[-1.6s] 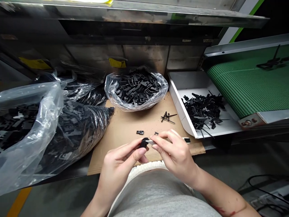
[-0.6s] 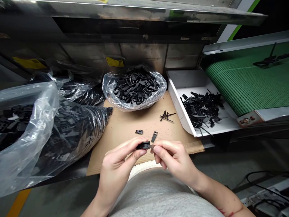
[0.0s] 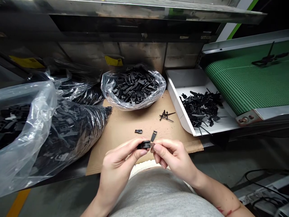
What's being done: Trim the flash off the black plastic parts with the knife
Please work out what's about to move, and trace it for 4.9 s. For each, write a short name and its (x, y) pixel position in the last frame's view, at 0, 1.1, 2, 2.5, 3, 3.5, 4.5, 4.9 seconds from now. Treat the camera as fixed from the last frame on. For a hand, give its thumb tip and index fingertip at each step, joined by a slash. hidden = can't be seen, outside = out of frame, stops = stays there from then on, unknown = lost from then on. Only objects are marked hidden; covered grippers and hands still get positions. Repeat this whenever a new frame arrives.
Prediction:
trimming knife: (154, 145) (164, 140) (159, 160) (178, 133) (176, 148) (160, 139) (169, 133) (151, 144)
curved black plastic buckle: (139, 131) (139, 131) (139, 131) (139, 131) (139, 131) (148, 135) (141, 144) (142, 144)
right hand: (153, 146)/(153, 160) (161, 145)/(155, 146) (160, 159)/(164, 168) (167, 137)/(167, 139) (170, 150)/(166, 149) (163, 142)/(156, 137) (169, 135)/(162, 134) (150, 144)/(147, 152)

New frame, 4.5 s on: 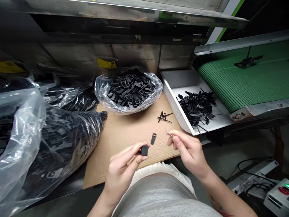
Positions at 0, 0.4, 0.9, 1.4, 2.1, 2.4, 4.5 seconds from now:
trimming knife: (172, 136) (155, 149) (163, 145) (157, 145) (154, 146) (159, 152) (167, 149)
curved black plastic buckle: (144, 150) (146, 150) (147, 148) (140, 141) (140, 149) (141, 151) hidden
left hand: (143, 155)/(148, 146) (145, 155)/(150, 145) (148, 152)/(151, 144) (141, 145)/(139, 136) (142, 153)/(146, 147) (141, 153)/(147, 148) (113, 146)/(115, 137)
right hand: (172, 138)/(165, 137) (154, 149)/(151, 157) (151, 148)/(156, 152) (161, 148)/(154, 146) (157, 149)/(148, 146) (153, 154)/(152, 166) (159, 141)/(156, 143)

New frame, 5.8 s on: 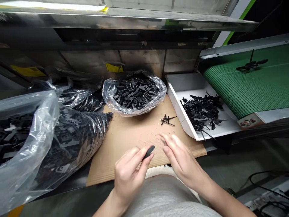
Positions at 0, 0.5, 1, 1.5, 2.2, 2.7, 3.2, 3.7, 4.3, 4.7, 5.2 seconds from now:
trimming knife: (164, 142) (159, 152) (160, 152) (171, 137) (171, 142) (170, 147) (189, 154) (204, 155) (207, 150) (210, 148) (174, 153)
flat black slotted plastic lever: (149, 151) (152, 152) (153, 152) (154, 154) (153, 148) (158, 151) (157, 154) (156, 155) (157, 154) (157, 155) (156, 142)
left hand: (150, 155)/(153, 147) (150, 157)/(154, 149) (151, 157)/(155, 150) (152, 158)/(157, 151) (147, 147)/(152, 143) (149, 150)/(152, 149) (148, 152)/(153, 152) (149, 152)/(154, 153) (148, 152)/(154, 154) (149, 152)/(153, 154) (155, 141)/(157, 138)
right hand: (163, 149)/(157, 137) (162, 156)/(157, 153) (163, 155)/(157, 154) (172, 139)/(166, 138) (162, 143)/(166, 153) (177, 151)/(166, 142) (175, 155)/(168, 158) (179, 160)/(171, 162) (175, 159)/(168, 157) (180, 158)/(174, 162) (159, 154)/(155, 157)

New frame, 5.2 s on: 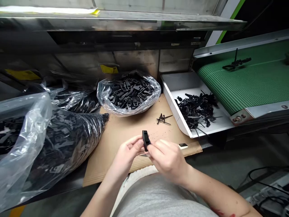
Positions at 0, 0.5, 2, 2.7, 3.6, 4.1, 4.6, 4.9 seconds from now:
trimming knife: (165, 150) (159, 147) (152, 148) (156, 139) hidden hidden hidden (155, 139)
flat black slotted plastic lever: (146, 140) (139, 146) (143, 146) (144, 150) hidden hidden hidden hidden
black plastic sprue: (236, 63) (236, 63) (236, 63) (236, 63) (236, 63) (230, 56) (155, 108) (139, 140)
left hand: (146, 139)/(149, 136) (140, 143)/(144, 138) (139, 150)/(144, 146) (141, 149)/(147, 152) (138, 103)/(136, 103) unknown
right hand: (150, 151)/(147, 155) (160, 150)/(150, 144) (150, 150)/(145, 150) (145, 147)/(140, 144) (199, 112)/(196, 113) (234, 38)/(237, 36) (162, 95)/(162, 100) (135, 140)/(136, 138)

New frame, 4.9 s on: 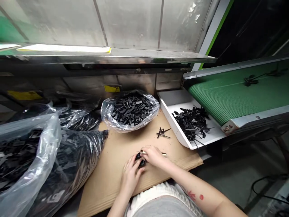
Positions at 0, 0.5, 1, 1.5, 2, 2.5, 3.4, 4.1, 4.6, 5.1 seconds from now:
trimming knife: (158, 154) (165, 158) (161, 154) (158, 167) (166, 151) (158, 166) (157, 161) (160, 157) (157, 164) (157, 165)
black plastic sprue: (141, 157) (150, 153) (158, 134) stops
curved black plastic buckle: (142, 163) (141, 163) (147, 159) (150, 164) (151, 169) (149, 167) (146, 162) (148, 167) stops
left hand: (141, 166)/(141, 159) (141, 165)/(143, 160) (147, 162)/(149, 156) (150, 169)/(153, 160) (150, 171)/(153, 163) (148, 172)/(152, 162) (148, 165)/(149, 161) (149, 169)/(152, 165) (149, 172)/(151, 166) (149, 174)/(152, 168)
right hand: (138, 157)/(138, 155) (155, 147)/(155, 145) (162, 156)/(155, 153) (161, 169)/(154, 167) (167, 157)/(160, 155) (157, 164)/(157, 175) (160, 164)/(153, 163) (160, 161)/(153, 157) (160, 168)/(152, 165) (161, 169)/(152, 167)

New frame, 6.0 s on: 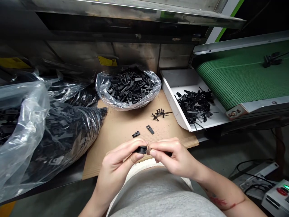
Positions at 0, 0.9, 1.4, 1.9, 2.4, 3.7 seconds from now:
trimming knife: (156, 151) (153, 142) (152, 141) (155, 132) (154, 136) (155, 157)
curved black plastic buckle: (141, 149) (146, 138) (144, 139) (144, 140) (142, 140) (144, 137)
left hand: (141, 153)/(149, 148) (148, 144)/(149, 134) (146, 145)/(148, 133) (149, 145)/(152, 134) (141, 142)/(146, 138) (144, 141)/(148, 136)
right hand: (150, 153)/(150, 165) (155, 147)/(148, 144) (155, 145)/(150, 154) (147, 135)/(146, 133) (157, 140)/(148, 139) (155, 149)/(158, 160)

